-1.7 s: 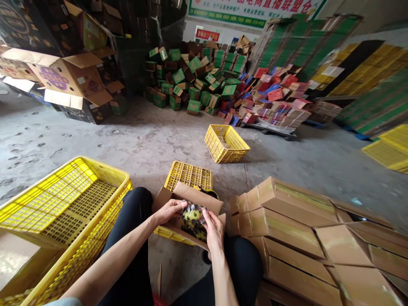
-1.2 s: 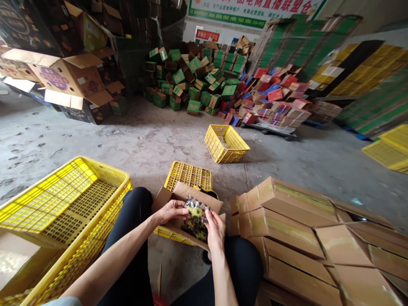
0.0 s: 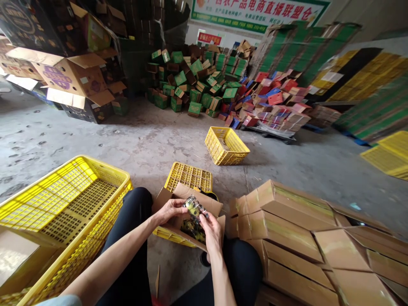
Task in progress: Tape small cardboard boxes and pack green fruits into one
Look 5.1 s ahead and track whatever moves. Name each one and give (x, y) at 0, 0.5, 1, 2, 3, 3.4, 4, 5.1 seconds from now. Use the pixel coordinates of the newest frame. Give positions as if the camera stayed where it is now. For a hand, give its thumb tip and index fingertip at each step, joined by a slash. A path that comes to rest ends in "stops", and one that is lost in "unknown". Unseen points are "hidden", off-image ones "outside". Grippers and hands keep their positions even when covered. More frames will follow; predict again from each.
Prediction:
left hand: (188, 211)/(192, 203) (189, 214)/(190, 199) (186, 202)/(188, 199) (187, 211)/(189, 200) (188, 212)/(189, 204) (189, 214)/(188, 203) (188, 211)/(189, 193) (190, 216)/(195, 207)
right hand: (200, 214)/(201, 211) (201, 213)/(200, 213) (199, 216)/(194, 215) (199, 213)/(198, 206) (196, 216)/(197, 206) (199, 213)/(202, 203) (197, 216)/(210, 201) (197, 215)/(210, 201)

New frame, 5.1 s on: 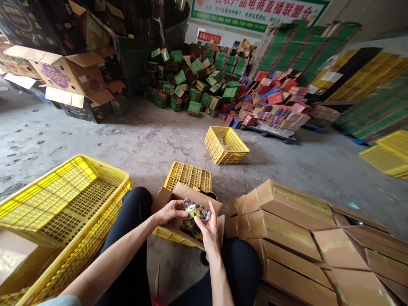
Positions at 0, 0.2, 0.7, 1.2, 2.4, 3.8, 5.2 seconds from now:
left hand: (189, 216)/(194, 207) (188, 213)/(191, 206) (188, 215)/(190, 207) (188, 216)/(192, 204) (186, 208)/(184, 202) stops
right hand: (197, 215)/(210, 201) (196, 215)/(210, 201) (194, 217)/(197, 209) (192, 217)/(195, 210) (203, 222)/(202, 203) (204, 213)/(204, 211) (206, 213)/(204, 212)

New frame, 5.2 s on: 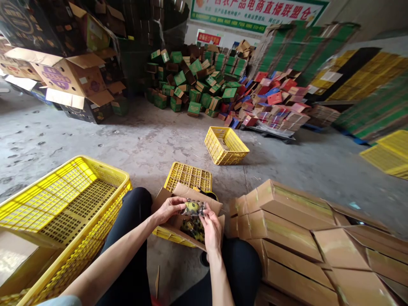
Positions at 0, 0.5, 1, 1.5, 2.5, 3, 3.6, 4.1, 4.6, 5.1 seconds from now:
left hand: (186, 206)/(186, 202) (187, 211)/(188, 193) (187, 211)/(191, 206) (187, 212)/(190, 207) (188, 210)/(186, 209) (188, 208)/(186, 207) (187, 210)/(189, 202) (187, 210)/(188, 204) (187, 209)/(190, 204) (186, 206)/(185, 205)
right hand: (206, 213)/(204, 212) (202, 212)/(208, 203) (203, 213)/(209, 203) (203, 212)/(202, 209) stops

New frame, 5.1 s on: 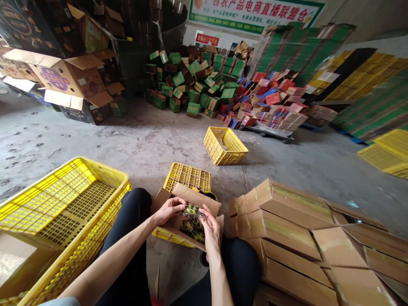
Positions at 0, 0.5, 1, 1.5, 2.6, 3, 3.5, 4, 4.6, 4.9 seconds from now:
plastic-wrapped green fruit: (192, 213) (193, 212) (193, 212) (192, 211) (192, 212) (192, 213) (195, 207) (191, 209) (175, 205) hidden
left hand: (185, 206)/(184, 205) (185, 209)/(186, 195) (185, 211)/(186, 194) (186, 212)/(187, 195) (184, 202)/(186, 203) (184, 203)/(186, 203) (186, 204)/(188, 202) (185, 201)/(182, 209) (174, 210)/(178, 203) (174, 208)/(178, 203)
right hand: (200, 215)/(199, 211) (204, 214)/(201, 209) (203, 213)/(202, 209) (202, 213)/(202, 207) (199, 214)/(200, 210) (200, 214)/(201, 210) (201, 212)/(201, 213) (199, 212)/(201, 205) (194, 220)/(194, 218) (191, 227)/(190, 229)

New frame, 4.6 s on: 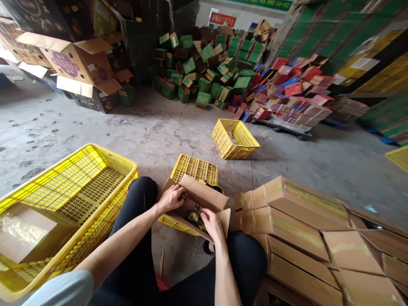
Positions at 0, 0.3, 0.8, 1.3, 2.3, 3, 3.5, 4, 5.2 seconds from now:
plastic-wrapped green fruit: (194, 217) (197, 214) (197, 208) (200, 203) (195, 205) (193, 208) (197, 203) (196, 205) (197, 207)
left hand: (182, 201)/(186, 194) (182, 199)/(186, 194) (191, 203)/(192, 195) (193, 202)/(195, 196) (192, 196)/(190, 202) (192, 197)/(188, 202) (193, 199)/(195, 196) (194, 208)/(195, 199) (194, 210)/(197, 200)
right hand: (201, 212)/(201, 210) (198, 218)/(197, 220) (206, 205)/(203, 207) (215, 205)/(214, 206) (206, 206)/(205, 200) (205, 207)/(204, 199) (205, 207)/(204, 206) (195, 211)/(203, 196) (204, 205)/(200, 200)

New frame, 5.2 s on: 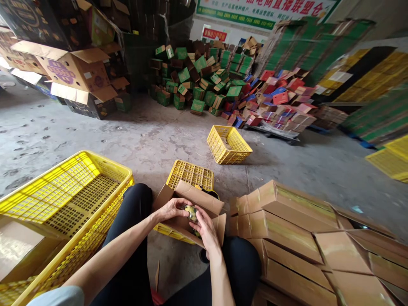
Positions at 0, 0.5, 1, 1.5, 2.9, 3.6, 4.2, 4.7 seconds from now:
left hand: (189, 215)/(192, 206) (189, 214)/(193, 197) (188, 212)/(192, 201) (188, 210)/(192, 205) (187, 204)/(186, 201) (186, 206)/(188, 195) (188, 212)/(191, 204) (187, 215)/(190, 204)
right hand: (199, 211)/(195, 206) (195, 215)/(196, 206) (194, 216)/(210, 200) (195, 217)/(201, 201) (195, 216)/(195, 212) (199, 213)/(205, 200) stops

